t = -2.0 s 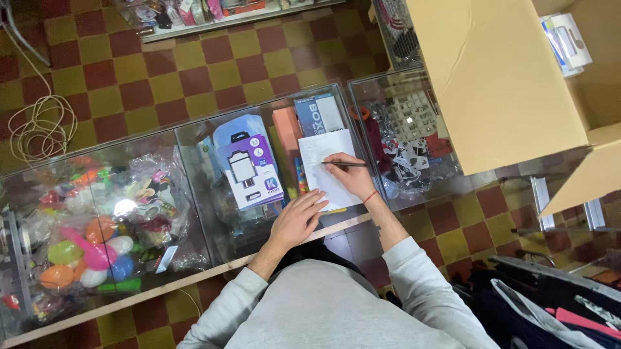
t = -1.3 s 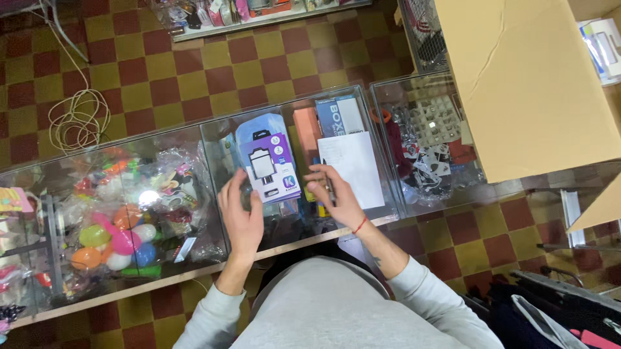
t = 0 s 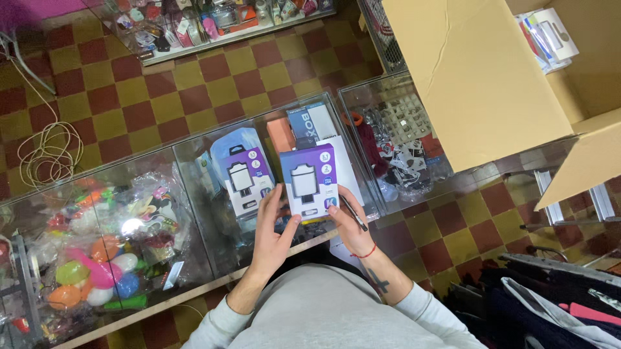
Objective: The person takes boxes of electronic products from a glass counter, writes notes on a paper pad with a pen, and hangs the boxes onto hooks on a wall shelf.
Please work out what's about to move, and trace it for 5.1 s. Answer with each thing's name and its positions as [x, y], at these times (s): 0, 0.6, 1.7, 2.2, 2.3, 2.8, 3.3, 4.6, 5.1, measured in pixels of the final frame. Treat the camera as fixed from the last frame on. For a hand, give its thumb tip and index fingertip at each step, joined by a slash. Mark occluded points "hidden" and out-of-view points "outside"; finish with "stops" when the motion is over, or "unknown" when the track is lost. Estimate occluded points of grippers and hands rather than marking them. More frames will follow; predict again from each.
purple and white charger box: [310, 182] [307, 180] [298, 184] stops
black pen: [353, 213] [347, 206] [346, 207] [342, 200] [342, 200] [343, 200] [346, 208] stops
left hand: [298, 218]/[280, 186] [309, 217]/[293, 182] [286, 198]/[278, 181] [294, 201]/[283, 179] [288, 196]/[284, 179] [279, 176]/[285, 180] [285, 188]/[273, 165] [289, 189]/[270, 164] [288, 201]/[266, 163]

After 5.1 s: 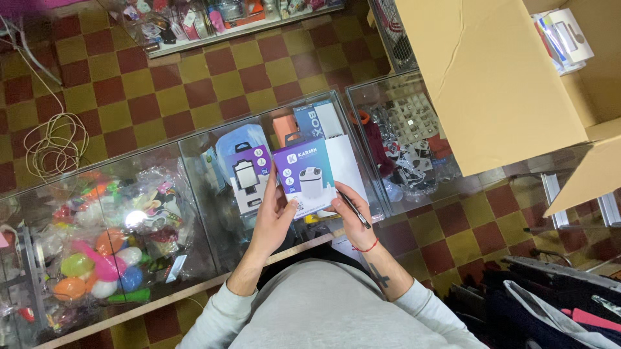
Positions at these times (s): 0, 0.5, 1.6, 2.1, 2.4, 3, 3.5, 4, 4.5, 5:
purple and white charger box: [305, 178] [309, 181] [311, 175] [311, 178] [308, 181] [300, 182] [298, 183] [283, 186] stops
black pen: [353, 208] [347, 201] [350, 206] [348, 209] [346, 212] [339, 216] [350, 215] [358, 177] [344, 174] [342, 175]
left hand: [295, 201]/[273, 162] [311, 210]/[292, 171] [310, 198]/[296, 164] [311, 196]/[294, 164] [312, 199]/[295, 170] [308, 199]/[295, 178] [296, 193]/[292, 181] [263, 191]/[275, 181] [258, 196]/[272, 190] [262, 196]/[276, 190]
right hand: [335, 200]/[334, 182] [328, 191]/[321, 178] [314, 213]/[336, 183] [314, 216]/[334, 189] [311, 221]/[331, 192] [306, 227]/[321, 197] [332, 206]/[326, 195] [345, 173]/[338, 170] [328, 177]/[328, 176] [327, 178]/[327, 178]

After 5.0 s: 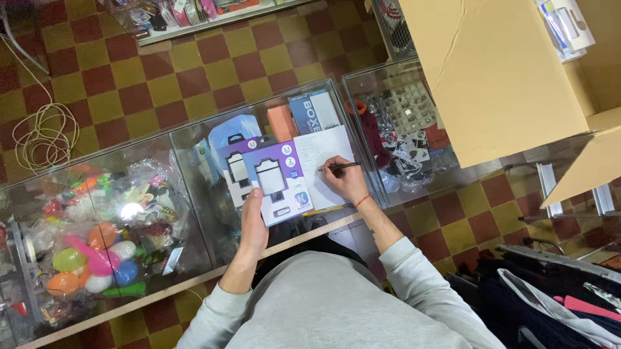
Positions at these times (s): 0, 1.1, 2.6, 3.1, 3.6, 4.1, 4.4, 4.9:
purple and white charger box: [278, 182] [282, 182] [312, 190] [324, 202] [373, 229] [468, 260] [524, 295] outside
black pen: [340, 167] [346, 147] [326, 147] [324, 145] [324, 145] [324, 145] [324, 145] hidden
left hand: [258, 189]/[272, 182] [264, 189]/[276, 184] [304, 188]/[298, 183] [307, 201]/[318, 194] [354, 226]/[357, 184] [437, 250]/[457, 225] [505, 262]/[523, 236] outside/[614, 343]
right hand: [324, 170]/[324, 169] [344, 152]/[346, 155] [341, 154]/[335, 149] [348, 219]/[339, 204] [369, 263]/[387, 234] [448, 296]/[479, 273] [495, 326]/[534, 312] outside

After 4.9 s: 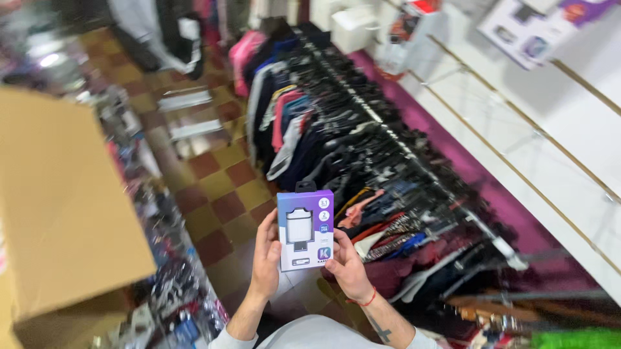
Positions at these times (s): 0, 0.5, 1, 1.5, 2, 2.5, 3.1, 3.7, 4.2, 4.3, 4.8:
purple and white charger box: [306, 230] [348, 224] [414, 221] [448, 182] [500, 151] outside outside outside outside outside outside
left hand: [278, 243]/[276, 212] [316, 238]/[320, 210] [370, 234]/[375, 205] [398, 187]/[413, 164] [439, 151]/[461, 132] [525, 104]/[566, 66] [556, 87]/[599, 50] [547, 121]/[584, 76] [557, 114]/[591, 72] [564, 108]/[592, 67] [601, 95]/[612, 54]
right hand: [327, 262]/[327, 231] [359, 264]/[371, 236] [418, 274]/[435, 249] [426, 232]/[462, 217] [462, 203]/[510, 195] [553, 166]/outside [585, 144]/outside [578, 141]/outside [566, 130]/outside [578, 122]/outside [585, 111]/outside

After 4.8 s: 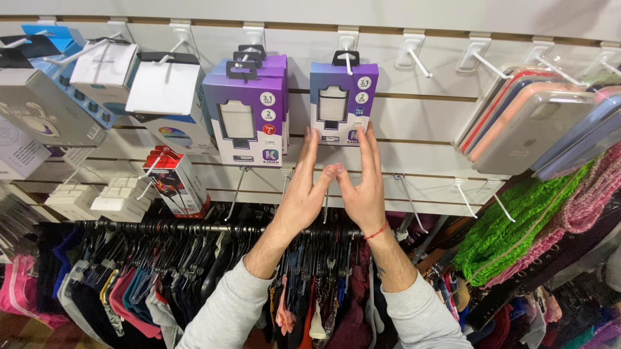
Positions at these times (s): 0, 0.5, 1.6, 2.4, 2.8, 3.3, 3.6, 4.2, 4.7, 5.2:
left hand: [334, 164]/[315, 128] [314, 212]/[321, 183] outside outside outside outside outside outside outside outside
right hand: [337, 163]/[361, 124] [358, 209]/[359, 183] outside outside outside outside outside outside outside outside

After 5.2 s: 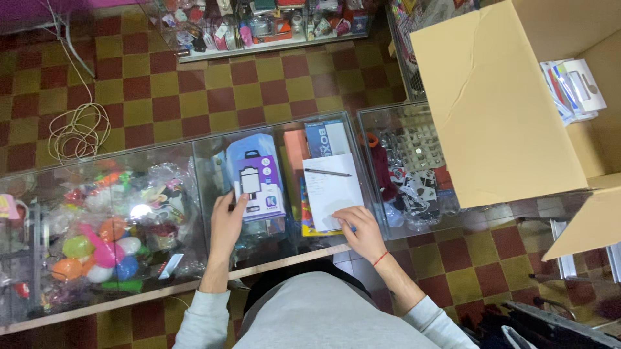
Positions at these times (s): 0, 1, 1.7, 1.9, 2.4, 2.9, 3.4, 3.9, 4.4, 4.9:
purple and white charger box: [259, 187] [282, 195] [309, 199] [310, 198] [310, 198] [311, 197] [312, 198] [312, 199] [317, 196] [319, 194]
left hand: [249, 194]/[240, 192] [260, 209]/[257, 197] [289, 216]/[286, 200] [292, 216]/[287, 200] [294, 217]/[288, 201] [293, 215]/[288, 200] [294, 216]/[290, 202] [293, 216]/[290, 203] [292, 214]/[291, 199] [304, 218]/[299, 195]
right hand: [342, 220]/[333, 218] [299, 225]/[297, 211] [317, 226]/[319, 206] [319, 226]/[321, 206] [319, 224]/[319, 204] [322, 223]/[321, 206] [325, 224]/[323, 206] [325, 226]/[322, 209] [329, 224]/[327, 208] [333, 219]/[333, 203]

